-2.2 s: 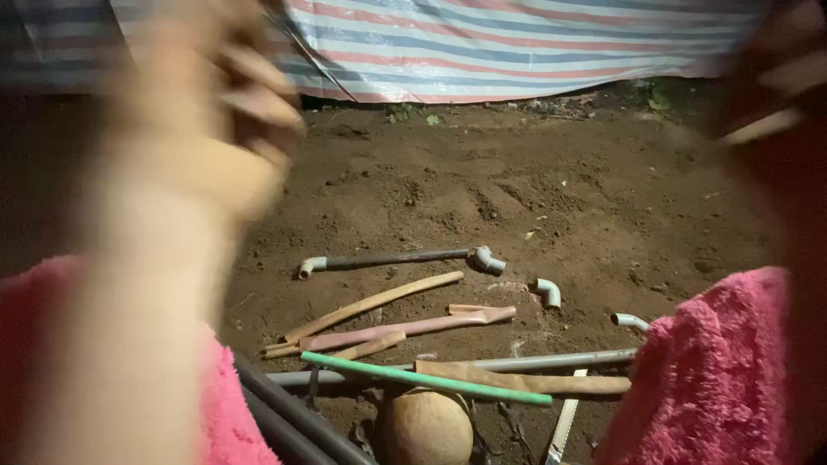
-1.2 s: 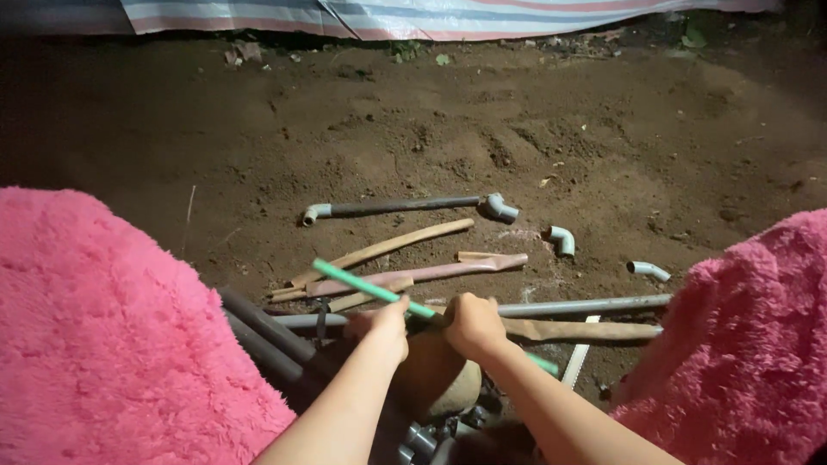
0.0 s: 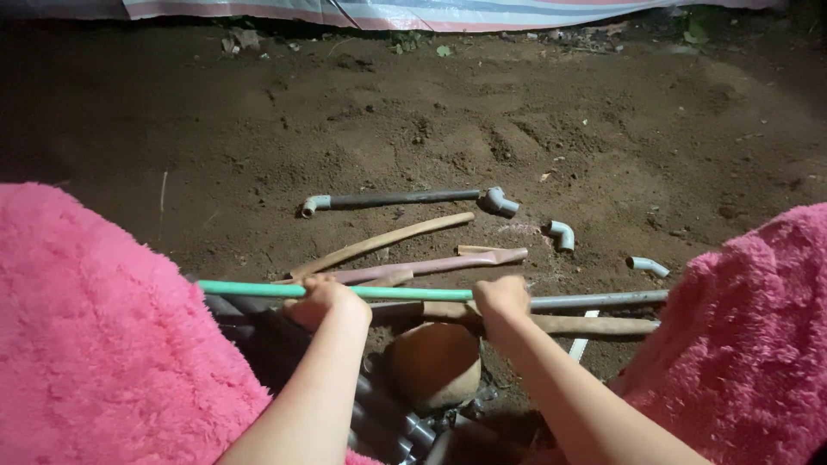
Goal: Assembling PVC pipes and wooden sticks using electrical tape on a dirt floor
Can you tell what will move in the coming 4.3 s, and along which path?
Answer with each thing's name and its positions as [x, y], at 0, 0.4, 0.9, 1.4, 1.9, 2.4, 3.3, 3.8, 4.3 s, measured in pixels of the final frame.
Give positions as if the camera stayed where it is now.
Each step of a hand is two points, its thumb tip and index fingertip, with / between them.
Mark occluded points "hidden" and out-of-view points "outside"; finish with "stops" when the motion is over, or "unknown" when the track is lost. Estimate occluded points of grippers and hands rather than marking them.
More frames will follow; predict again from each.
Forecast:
green pipe: [355, 292] [291, 273] [343, 267] [254, 247] [281, 248] [282, 254] [289, 248] [293, 245] [308, 228]
long gray pipe with tan hose end: [592, 325] [592, 325] [596, 323] [595, 311] stops
left hand: [302, 280]/[299, 282] [271, 266]/[261, 263] [306, 244]/[306, 244] [214, 230]/[203, 241] [236, 233]/[222, 244] [237, 237]/[223, 244] [305, 238]/[298, 240] [312, 230]/[306, 242] [337, 215]/[324, 240]
right hand: [474, 298]/[500, 286] [469, 306]/[476, 322] [479, 297]/[475, 318] [485, 287]/[487, 294] [477, 274]/[476, 284] [476, 275]/[474, 285] [471, 271]/[472, 279] stops

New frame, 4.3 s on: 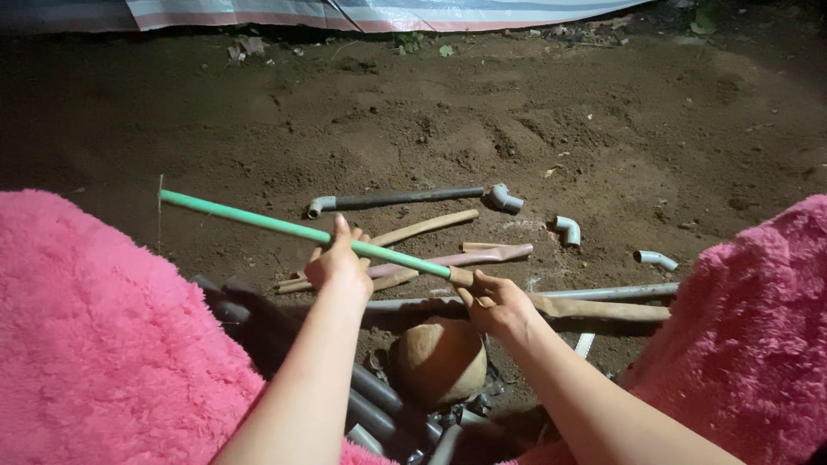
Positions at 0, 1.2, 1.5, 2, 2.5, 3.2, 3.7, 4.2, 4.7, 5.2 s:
green pipe: [308, 232] [321, 237] [319, 236] [327, 244] [328, 231] [332, 231] [331, 243] [315, 225] [257, 237] [401, 308]
left hand: [338, 218]/[327, 243] [357, 229]/[343, 245] [360, 226]/[335, 251] [374, 237]/[360, 244] [375, 219]/[360, 244] [388, 231]/[381, 243] [386, 236]/[368, 263] [372, 229]/[360, 229] [296, 223]/[286, 248] [408, 317]/[388, 323]
right hand: [474, 266]/[472, 279] [472, 267]/[471, 279] [474, 265]/[473, 275] [479, 265]/[477, 274] [471, 261]/[472, 264] [477, 250]/[468, 259] [474, 251]/[467, 262] [460, 252]/[453, 261] [492, 255]/[483, 260] [494, 254]/[486, 261]

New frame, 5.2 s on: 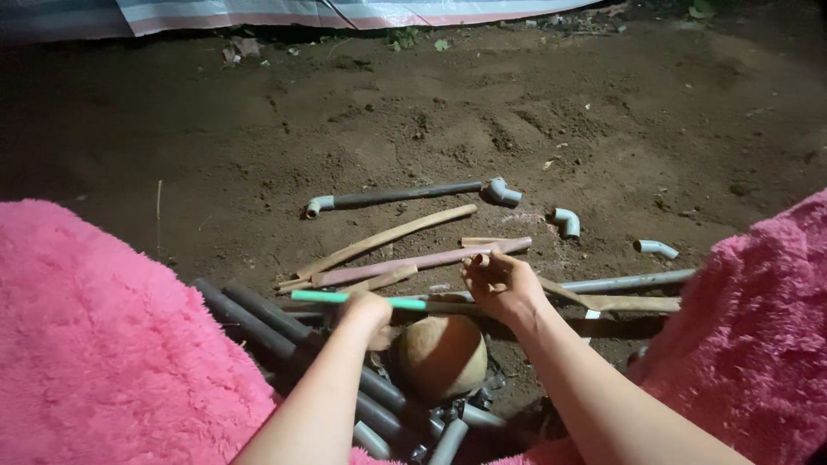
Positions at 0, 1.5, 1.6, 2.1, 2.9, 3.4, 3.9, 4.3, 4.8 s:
green pipe: [401, 304] [421, 281] [430, 279] [451, 271] [486, 238] [498, 242] stops
long gray pipe with tan hose end: [615, 302] [617, 302] [618, 302] [616, 304] [618, 304] [624, 304] [628, 305] [628, 304] [584, 284]
dark gray pipe with socket end: [308, 340] [367, 266] [376, 263] [337, 200] [307, 211] [350, 301] [389, 274] [380, 260] [380, 260]
left hand: [408, 312]/[388, 319] [384, 249]/[368, 257] [383, 242]/[374, 250] [362, 212]/[355, 200] [351, 215]/[329, 222] [359, 306]/[333, 329] [471, 264]/[474, 267] [498, 275]/[489, 277] [433, 257]/[430, 252]
right hand: [492, 248]/[484, 255] [490, 256]/[482, 260] [488, 256]/[482, 260] [489, 252]/[481, 259] [502, 250]/[489, 249] [499, 255]/[480, 254] [493, 261]/[474, 263] [491, 253]/[465, 261] [458, 279]/[458, 288]

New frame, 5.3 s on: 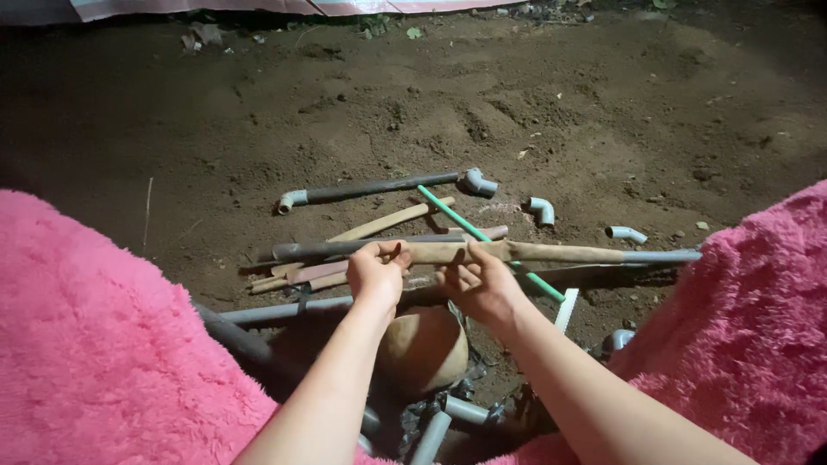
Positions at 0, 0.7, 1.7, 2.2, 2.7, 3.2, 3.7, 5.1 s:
long gray pipe with tan hose end: [556, 253] [567, 271] [561, 278] [559, 293] [555, 290] [567, 320] [566, 326] [550, 316]
left hand: [410, 253]/[401, 246] [406, 246]/[405, 252] [390, 237]/[402, 238] [349, 264]/[357, 264] [357, 258]/[377, 243] [361, 251]/[373, 247] [344, 281]/[365, 270] [348, 277]/[358, 262]
right hand: [464, 242]/[459, 258] [451, 249]/[446, 268] [419, 268]/[426, 263] [404, 293]/[417, 288] [397, 283]/[411, 275] [388, 276]/[402, 300] [392, 290]/[396, 307] [417, 280]/[427, 278]

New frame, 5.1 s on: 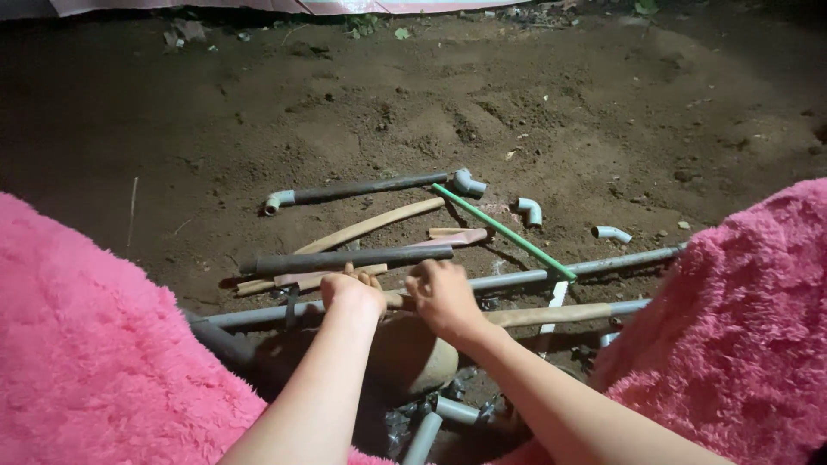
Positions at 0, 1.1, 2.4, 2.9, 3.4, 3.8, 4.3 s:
long gray pipe with tan hose end: [543, 315] [537, 266] [499, 262] [404, 266] [506, 271] [519, 280] [525, 255]
left hand: [339, 278]/[350, 263] [334, 309]/[349, 275] [307, 294]/[328, 302] [295, 296]/[307, 307] [326, 261]/[339, 267] [346, 277]/[355, 287] [362, 215]/[380, 233]
right hand: [411, 281]/[421, 279] [496, 290]/[517, 285] [425, 240]/[431, 241] [373, 250]/[370, 248] [400, 258]/[399, 270] [456, 280]/[462, 294] [451, 243]/[443, 260]

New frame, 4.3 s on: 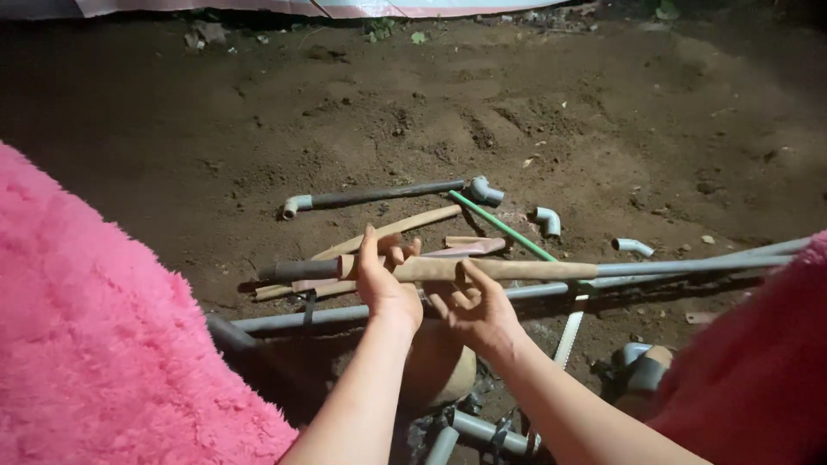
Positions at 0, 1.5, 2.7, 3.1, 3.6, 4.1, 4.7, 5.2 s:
long gray pipe with tan hose end: [536, 270] [539, 301] [476, 263] [456, 264] [444, 261] [444, 278] [433, 282] [414, 284]
left hand: [372, 226]/[389, 245] [343, 280]/[343, 293] [398, 256]/[401, 273] [391, 256]/[384, 267] [372, 252]/[372, 264] [367, 250]/[372, 267] [346, 265]/[353, 286] [328, 272]/[332, 289]
right hand: [461, 256]/[452, 272] [586, 281]/[586, 279] [490, 253]/[488, 263] [507, 251]/[500, 262] [494, 240]/[491, 250] [486, 256]/[483, 259] [460, 270]/[461, 257] [445, 269]/[446, 257]

